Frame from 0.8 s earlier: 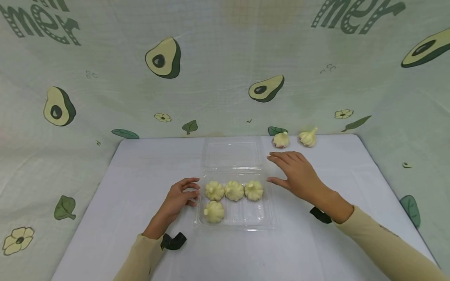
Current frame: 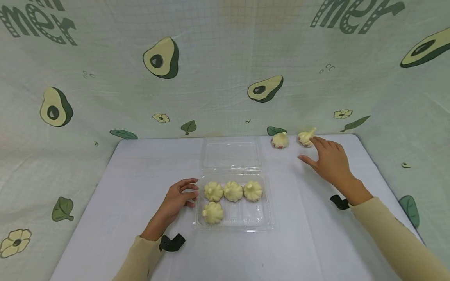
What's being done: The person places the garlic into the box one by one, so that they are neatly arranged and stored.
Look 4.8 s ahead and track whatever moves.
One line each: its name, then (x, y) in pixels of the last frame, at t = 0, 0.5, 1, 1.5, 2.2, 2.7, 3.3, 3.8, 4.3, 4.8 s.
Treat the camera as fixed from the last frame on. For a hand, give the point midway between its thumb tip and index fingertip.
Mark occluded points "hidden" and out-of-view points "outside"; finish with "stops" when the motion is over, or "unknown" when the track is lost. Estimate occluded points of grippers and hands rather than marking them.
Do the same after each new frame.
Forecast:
white garlic bulb with long stem: (306, 138) (306, 138) (306, 138) (306, 138) (306, 139) (308, 143) (286, 154) (264, 174) (247, 194) (237, 204)
right hand: (311, 150) (317, 142) (316, 137) (314, 137) (313, 140) (314, 144) (292, 156) (268, 177) (250, 197) (239, 210)

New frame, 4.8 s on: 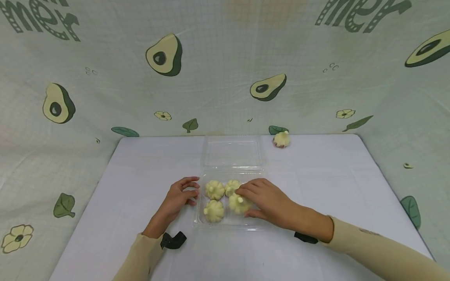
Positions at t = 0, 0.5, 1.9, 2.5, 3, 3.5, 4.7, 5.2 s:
white garlic bulb with long stem: (239, 203) (235, 209) (233, 214) (234, 214) stops
right hand: (241, 208) (238, 213) (236, 218) (237, 216) (241, 216) (240, 215) (295, 153) (296, 144)

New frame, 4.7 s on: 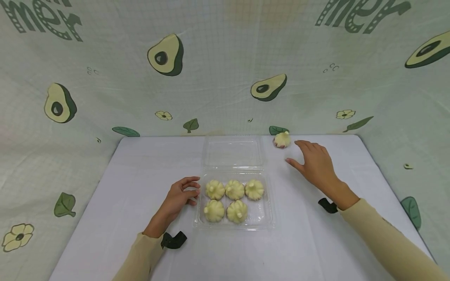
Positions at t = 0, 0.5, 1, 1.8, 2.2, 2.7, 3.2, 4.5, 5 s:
garlic bulb with purple marks: (282, 140) (282, 140) (282, 139) (281, 140) (282, 142) (282, 151) (276, 171) (258, 208) (257, 209)
right hand: (295, 153) (296, 144) (290, 140) (286, 140) (287, 142) (287, 152) (280, 173) (260, 211) (259, 213)

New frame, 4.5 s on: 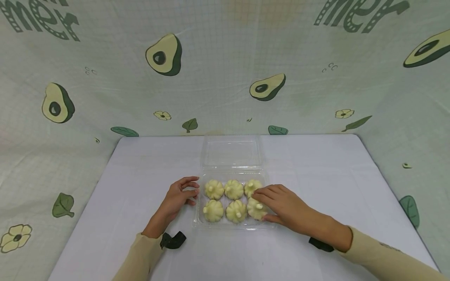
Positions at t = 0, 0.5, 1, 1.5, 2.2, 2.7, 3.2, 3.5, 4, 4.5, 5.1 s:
right hand: (259, 211) (258, 213) (257, 214) (257, 214) (257, 214) (258, 214) (259, 213) (261, 211) (274, 199) (282, 180) (274, 165)

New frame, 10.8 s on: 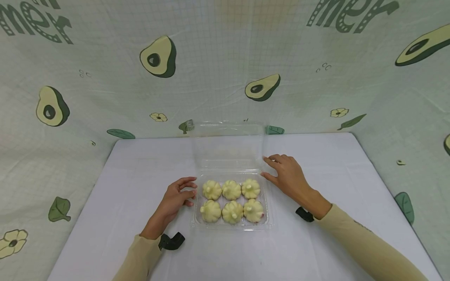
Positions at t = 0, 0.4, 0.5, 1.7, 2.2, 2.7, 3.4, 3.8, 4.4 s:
clear plastic clamshell box: (231, 184) (231, 186) (231, 187) (231, 194) (232, 196) (232, 197) (232, 198) (232, 199) (231, 193)
right hand: (265, 168) (266, 169) (266, 170) (272, 179) (269, 175) (270, 176) (271, 177) (277, 183) (272, 202)

